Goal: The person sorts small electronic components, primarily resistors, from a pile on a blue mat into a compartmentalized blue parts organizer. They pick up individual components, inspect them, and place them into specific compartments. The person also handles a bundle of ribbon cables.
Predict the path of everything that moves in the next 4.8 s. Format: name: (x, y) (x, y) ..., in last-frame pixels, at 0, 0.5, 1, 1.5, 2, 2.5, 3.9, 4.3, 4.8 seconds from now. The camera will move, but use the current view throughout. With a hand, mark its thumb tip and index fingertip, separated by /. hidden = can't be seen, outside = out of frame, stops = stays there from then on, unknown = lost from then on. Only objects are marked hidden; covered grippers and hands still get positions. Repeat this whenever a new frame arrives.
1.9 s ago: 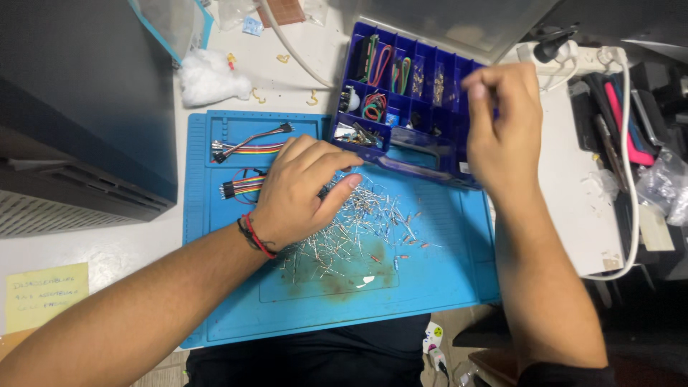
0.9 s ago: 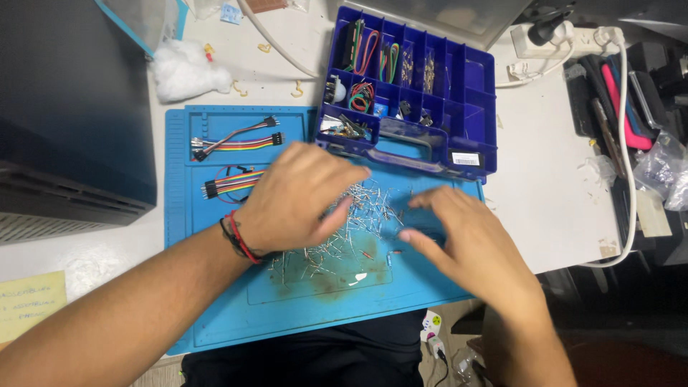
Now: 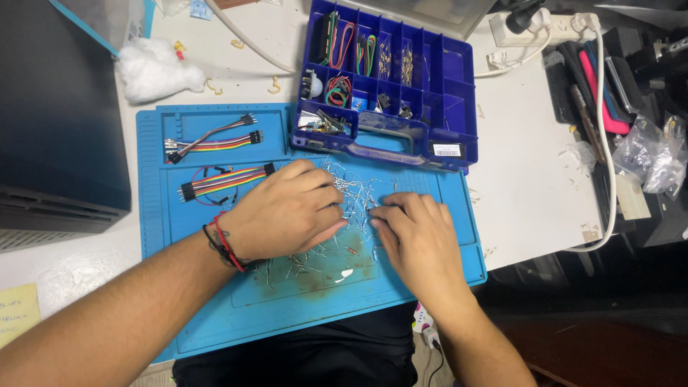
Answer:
left hand: (343, 225)/(333, 214) (345, 224)/(335, 215) (345, 222)/(332, 214) (346, 221)/(337, 212) (340, 226)/(328, 217) (340, 228)/(320, 221) (279, 219)/(251, 207) (242, 195)/(239, 177) (229, 179)/(233, 168)
right hand: (374, 221)/(375, 216) (372, 205)/(380, 202) (445, 110)/(448, 113) (371, 223)/(367, 222) (354, 219)/(361, 224) (377, 197)/(379, 189) (313, 276)/(319, 198) (298, 224)/(291, 201) (298, 200)/(295, 201)

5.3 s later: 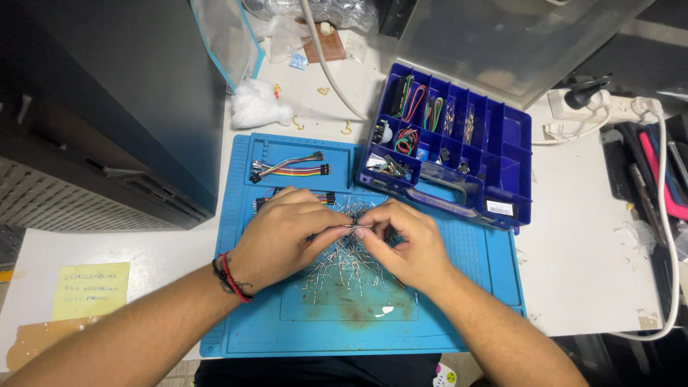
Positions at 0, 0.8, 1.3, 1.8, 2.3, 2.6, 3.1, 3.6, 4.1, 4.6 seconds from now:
small resistor with wire leads: (354, 226) (355, 225) (354, 226) (365, 229) (482, 104) hidden hidden hidden hidden hidden
small resistor with wire leads: hidden hidden hidden hidden hidden hidden hidden hidden (347, 230) (359, 224)
left hand: (343, 231)/(351, 225) (339, 227)/(351, 221) (344, 230)/(357, 226) (352, 242)/(354, 231) (349, 241)/(347, 235) (345, 242)/(339, 236) (338, 249)/(337, 228) (335, 242)/(332, 228) (339, 233)/(336, 229) (350, 237)/(358, 218)
right hand: (359, 228)/(361, 225) (364, 227)/(366, 224) (362, 232)/(362, 219) (371, 228)/(369, 229) (484, 106)/(490, 97) (478, 101)/(478, 92) (358, 234)/(362, 230) (356, 246)/(361, 229) (352, 235)/(353, 232) (365, 223)/(363, 221)

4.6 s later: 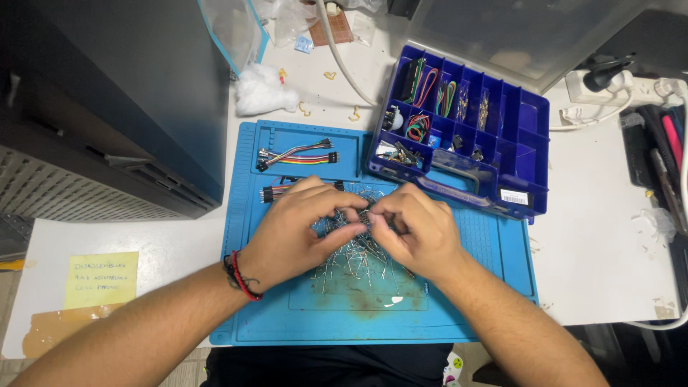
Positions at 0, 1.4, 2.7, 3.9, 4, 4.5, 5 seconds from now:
small resistor with wire leads: (368, 214) (367, 232) (369, 233) (369, 232) (368, 232) stops
left hand: (359, 228)/(367, 209) (360, 232)/(363, 231) (360, 234)/(373, 237) (362, 236)/(368, 238) (363, 237)/(369, 237) (359, 231)/(367, 233) (357, 228)/(366, 229)
right hand: (373, 213)/(372, 211) (372, 234)/(374, 230) (372, 232)/(371, 232) (367, 231)/(373, 231) (367, 230)/(373, 230) (366, 234)/(370, 233) (368, 227)/(370, 223)

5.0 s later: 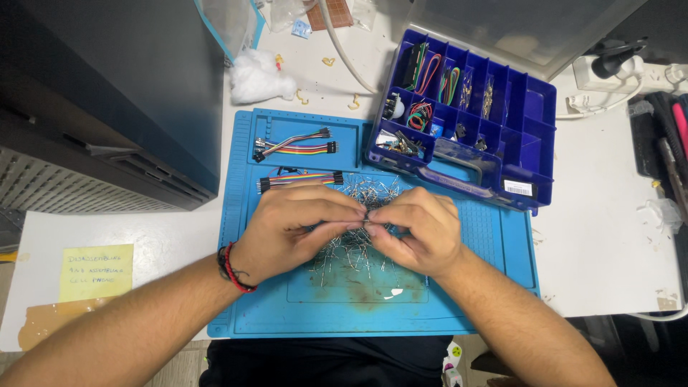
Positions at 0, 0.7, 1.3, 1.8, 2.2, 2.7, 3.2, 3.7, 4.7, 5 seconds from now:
small resistor with wire leads: (365, 220) (366, 220) (367, 218) (363, 217) (366, 217) (362, 219) (365, 215) (429, 163) hidden hidden
left hand: (355, 221)/(365, 222) (356, 223)/(370, 221) (357, 218)/(366, 217) (349, 215)/(363, 210) (350, 218)/(363, 219) (353, 219)/(358, 220) (350, 218)/(359, 217) (342, 203)/(353, 180) (353, 240)/(370, 207) (355, 233)/(363, 207)
right hand: (367, 220)/(368, 216) (368, 219)/(370, 217) (374, 220)/(374, 220) (367, 218)/(366, 217) (370, 220)/(370, 222) (370, 217)/(365, 220) (371, 211)/(372, 215) (425, 163)/(429, 169) (395, 219)/(387, 199) (388, 219)/(387, 209)

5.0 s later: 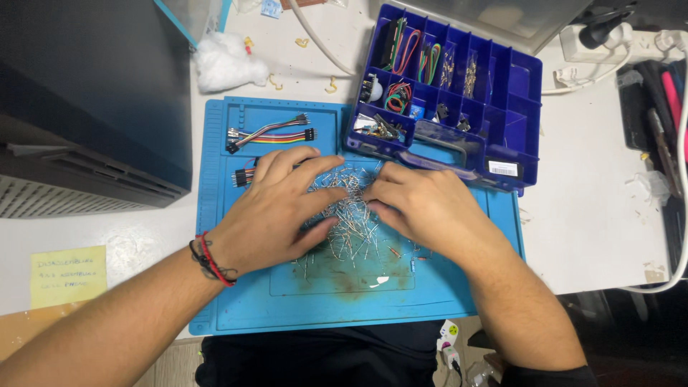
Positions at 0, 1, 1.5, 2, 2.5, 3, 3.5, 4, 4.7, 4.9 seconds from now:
small resistor with wire leads: hidden (340, 203) (341, 199) (341, 202) (343, 209) (340, 203) (340, 210) (340, 212) (343, 219) (344, 213)
left hand: (336, 222)/(343, 196) (337, 208)/(336, 203) (332, 207)/(341, 196) (332, 209)/(339, 198) (338, 214)/(340, 204) (330, 207)/(338, 203) (334, 211)/(338, 209) stops
right hand: (371, 206)/(370, 196) (344, 212)/(351, 201) (349, 196)/(345, 195) (346, 200)/(344, 197) (353, 204)/(350, 204) (346, 204)/(348, 203) (345, 207)/(347, 206) (342, 210)/(346, 211) (345, 219)/(348, 220) (346, 215)/(349, 209)

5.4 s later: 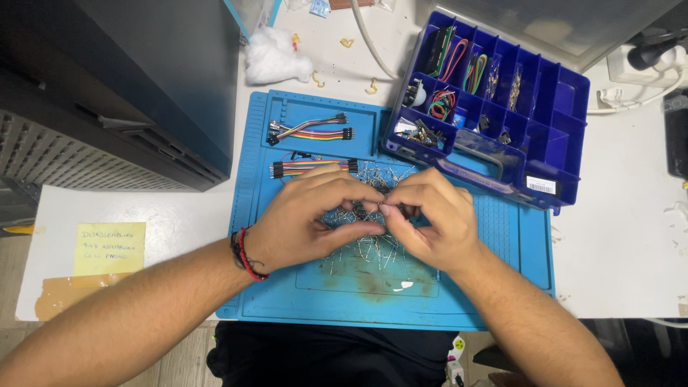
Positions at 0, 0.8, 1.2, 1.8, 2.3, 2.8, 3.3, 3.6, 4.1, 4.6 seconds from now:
small resistor with wire leads: (383, 204) (379, 210) (381, 205) (380, 201) (379, 198) (380, 201) (378, 197) (528, 103) hidden hidden
left hand: (379, 226)/(384, 202) (377, 211)/(382, 210) (368, 204)/(373, 201) (370, 205)/(382, 200) (364, 205)/(374, 196) (363, 205)/(368, 198) (364, 202)/(368, 193) (361, 196)/(369, 177) (368, 225)/(374, 195) (359, 201)/(354, 191)
right hand: (384, 200)/(386, 202) (376, 204)/(378, 210) (378, 206)/(382, 202) (383, 199)/(384, 199) (384, 194)/(380, 195) (377, 201)/(379, 199) (384, 199)/(381, 200) (531, 108)/(527, 108) (527, 103)/(585, 52) (384, 214)/(378, 188)

